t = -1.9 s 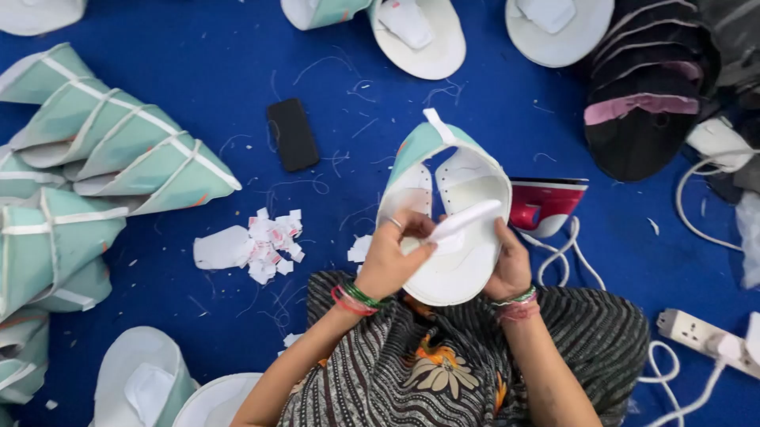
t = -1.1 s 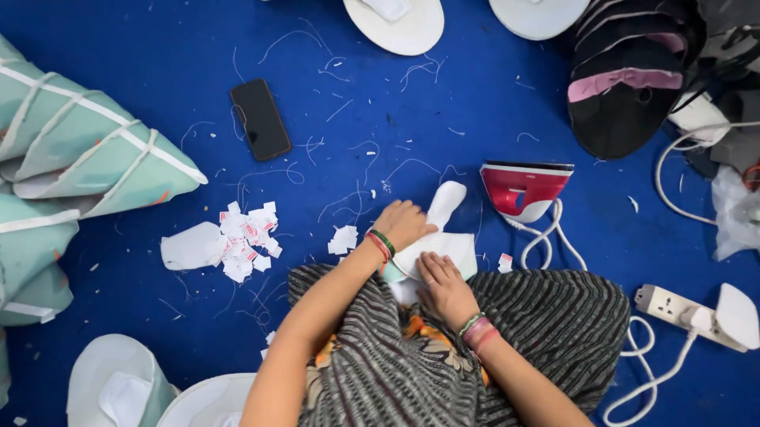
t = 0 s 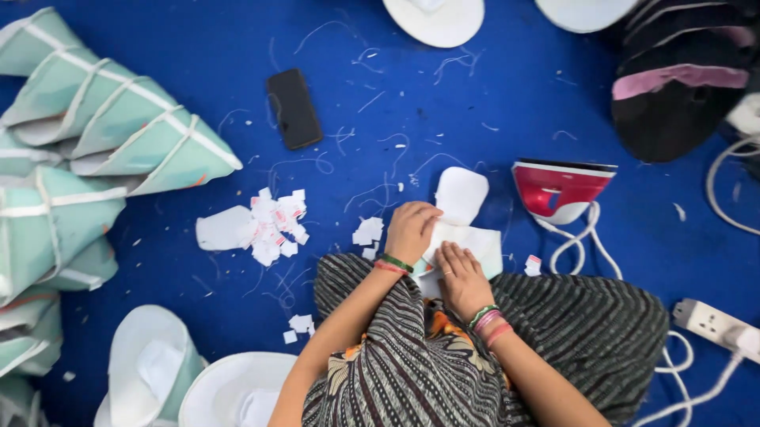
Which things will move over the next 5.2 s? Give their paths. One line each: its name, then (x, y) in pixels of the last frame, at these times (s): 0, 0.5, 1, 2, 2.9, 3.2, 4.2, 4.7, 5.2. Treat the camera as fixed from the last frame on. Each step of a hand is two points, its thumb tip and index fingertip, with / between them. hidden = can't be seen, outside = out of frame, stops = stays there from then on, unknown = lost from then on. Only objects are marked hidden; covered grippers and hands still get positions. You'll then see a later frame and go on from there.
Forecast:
red and white electric iron: (562, 190) (562, 190) (562, 190) (562, 190) (530, 161) (510, 194) (511, 181) (483, 153) (561, 206)
mint and white shoe upper: (457, 247) (449, 247) (435, 257) (439, 262) (441, 255) (446, 258) (438, 260) (428, 257) (425, 189)
small white label with red print: hidden hidden (385, 215) (461, 200) (460, 197) (460, 197) (461, 197) (461, 197) hidden
left hand: (438, 221)/(439, 217) (369, 240)/(370, 235) (378, 216)/(380, 211) (434, 219)/(454, 199) (436, 217)/(458, 192) (450, 226)/(465, 199) (464, 286)/(458, 239) (455, 282)/(450, 236) outside
right hand: (444, 279)/(440, 248) (438, 268)/(433, 236) (420, 281)/(423, 259) (438, 265)/(463, 201) (515, 170)/(539, 152) (467, 194)/(495, 183) (465, 184)/(493, 173) (453, 155)/(481, 142) (540, 219)/(561, 211)

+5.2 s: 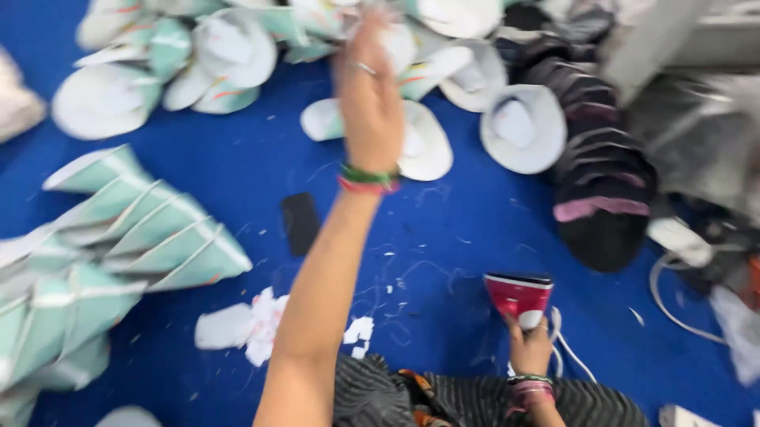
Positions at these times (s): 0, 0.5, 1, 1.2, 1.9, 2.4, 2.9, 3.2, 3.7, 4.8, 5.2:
red and white electric iron: (519, 299) (523, 277) stops
mint and white shoe upper: (402, 288) (387, 195) (368, 68) stops
mint and white shoe upper: outside outside (315, 309) (428, 316) (447, 299) (458, 361) (439, 347) (435, 334) (439, 361) stops
small white label with red print: hidden hidden hidden hidden hidden hidden hidden hidden (368, 321) (442, 292) (444, 299)
left hand: (384, 59)/(381, 19) outside (272, 297)/(270, 284) (367, 271)/(379, 264) (440, 316)/(440, 291) (452, 341)/(442, 352) (362, 297)/(361, 296) (363, 335)/(360, 324) (362, 326)/(363, 325) (445, 297)/(443, 281) (428, 325)/(443, 302)
right hand: (506, 313)/(524, 306) (484, 316)/(494, 314) (450, 356)/(458, 303) (460, 334)/(468, 294) (500, 286)/(474, 279) (494, 296)/(495, 276) (428, 382)/(424, 334) (430, 338)/(414, 310) (431, 378)/(424, 338) (434, 362)/(451, 302) (436, 362)/(451, 307)

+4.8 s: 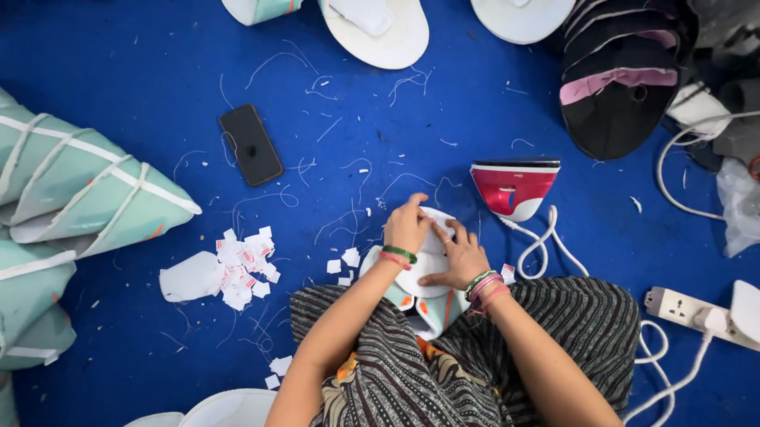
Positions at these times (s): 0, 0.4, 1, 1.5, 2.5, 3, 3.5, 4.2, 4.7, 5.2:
red and white electric iron: (514, 187) (514, 187) (485, 171) (462, 201) (457, 184) (437, 181) (529, 206) (515, 203) stops
mint and white shoe upper: (418, 281) (420, 279) (423, 280) (410, 277) (411, 287) (412, 291) outside hidden hidden hidden
mint and white shoe upper: (228, 410) (228, 410) (228, 410) (228, 410) (228, 410) (228, 410) outside outside (107, 400) (397, 220)
left hand: (430, 217)/(426, 199) (412, 247)/(427, 220) (412, 243)/(429, 216) (420, 299)/(419, 274) (413, 296)/(413, 284) (416, 297)/(419, 273) outside outside/(219, 413) (84, 382)/(78, 355) (346, 289)/(299, 252)
right hand: (421, 287)/(436, 221) (423, 284)/(435, 225) (473, 182)/(499, 166) (426, 199)/(457, 192) (415, 195)/(437, 177) (406, 189)/(433, 171) (507, 221)/(528, 217) (490, 208)/(498, 190) (490, 249)/(486, 239) (446, 222)/(431, 194)

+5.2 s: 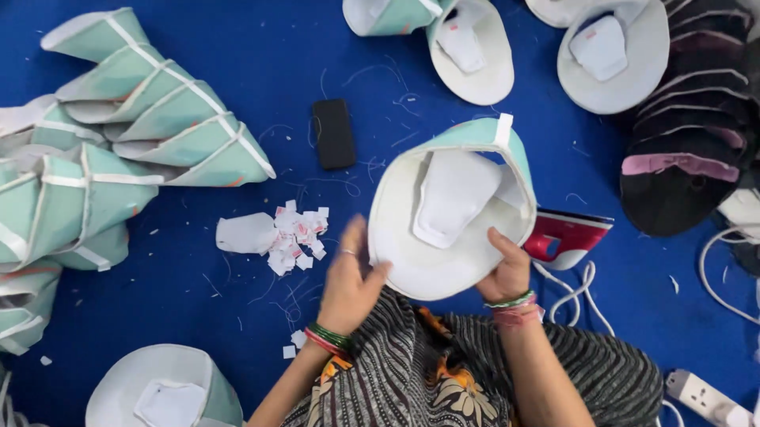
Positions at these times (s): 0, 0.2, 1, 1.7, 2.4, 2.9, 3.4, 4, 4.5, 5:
red and white electric iron: (566, 237) (566, 237) (566, 237) (566, 237) (566, 237) (566, 237) (566, 237) (560, 234) (524, 246) (507, 251)
mint and white shoe upper: (451, 211) (476, 208) (465, 302) (471, 264) (450, 293) (454, 293) (458, 289) (454, 292) (454, 289) (446, 289)
small white label with red print: hidden hidden hidden (404, 251) (452, 245) (482, 256) (477, 255) (479, 252) hidden hidden
left hand: (386, 262)/(356, 217) (401, 235)/(401, 203) (479, 275)/(464, 279) (403, 260)/(403, 255) (455, 242)/(450, 242) (480, 247)/(485, 248) (456, 262)/(474, 252) (454, 263)/(478, 250) (456, 261)/(475, 250) (467, 318)/(466, 270)
right hand: (492, 230)/(481, 206) (535, 225)/(508, 201) (502, 321)/(492, 296) (467, 271)/(463, 239) (442, 302)/(468, 279) (436, 304)/(481, 264) (438, 304)/(481, 256) (540, 251)/(561, 249) (486, 244)/(515, 246) (470, 249)/(499, 248)

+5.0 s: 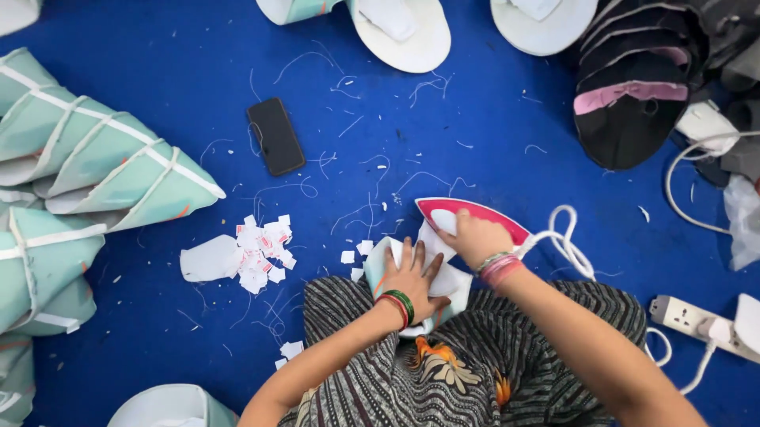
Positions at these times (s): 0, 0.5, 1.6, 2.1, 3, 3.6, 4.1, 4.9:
red and white electric iron: (473, 227) (474, 224) (447, 202) (528, 217) (531, 193) stops
mint and white shoe upper: (418, 282) (421, 282) (418, 279) outside hidden hidden hidden hidden
mint and white shoe upper: (172, 408) (172, 408) (172, 408) (172, 408) (161, 410) (453, 202) (470, 238) (454, 263)
left hand: (450, 299)/(440, 251) (449, 301)/(441, 253) (443, 296)/(433, 249) outside (237, 367)/(218, 368) (403, 210)/(406, 189) (471, 246)/(460, 223) (376, 243)/(370, 232)
right hand: (438, 231)/(467, 222) (446, 220)/(472, 206) (426, 199)/(452, 188) (517, 229)/(533, 225) (498, 240)/(501, 229) (489, 226)/(474, 211) (529, 228)/(511, 231) (453, 274)/(447, 245)

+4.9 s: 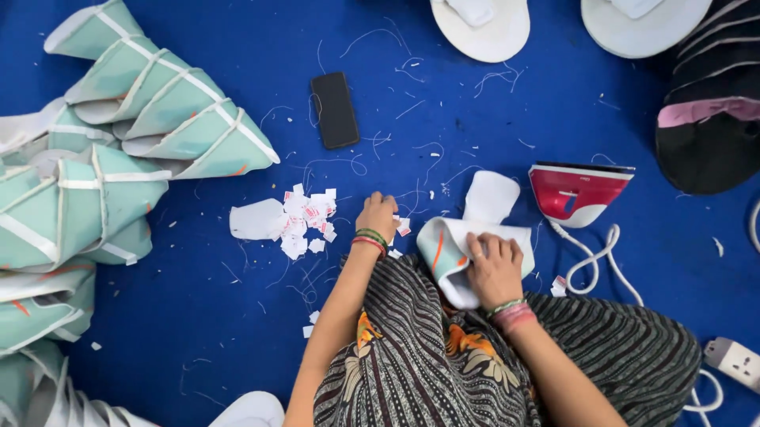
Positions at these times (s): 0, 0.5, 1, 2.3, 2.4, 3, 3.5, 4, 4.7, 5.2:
red and white electric iron: (578, 193) (578, 193) (578, 193) (578, 193) (578, 193) (565, 165) (524, 211) (508, 204) (499, 201) (499, 198)
mint and white shoe upper: (475, 253) (474, 252) (464, 261) (465, 262) (464, 262) (469, 261) (460, 268) (456, 266) stops
small white label with red print: hidden (380, 217) (486, 214) (487, 213) (488, 213) (492, 210) hidden hidden hidden hidden
left hand: (399, 222)/(395, 210) (375, 215)/(377, 212) (483, 208)/(484, 207) (474, 248)/(485, 210) (474, 248)/(485, 210) (470, 236)/(489, 206) (489, 278)/(486, 243) (482, 291)/(480, 244) stops
right hand: (472, 265)/(471, 235) (467, 253)/(463, 236) (470, 260)/(484, 239) (471, 259)/(490, 213) (473, 257)/(490, 213) (550, 181)/(578, 166) (496, 197)/(524, 191) (481, 192)/(508, 183) (471, 194)/(498, 173) (474, 191)/(498, 169)

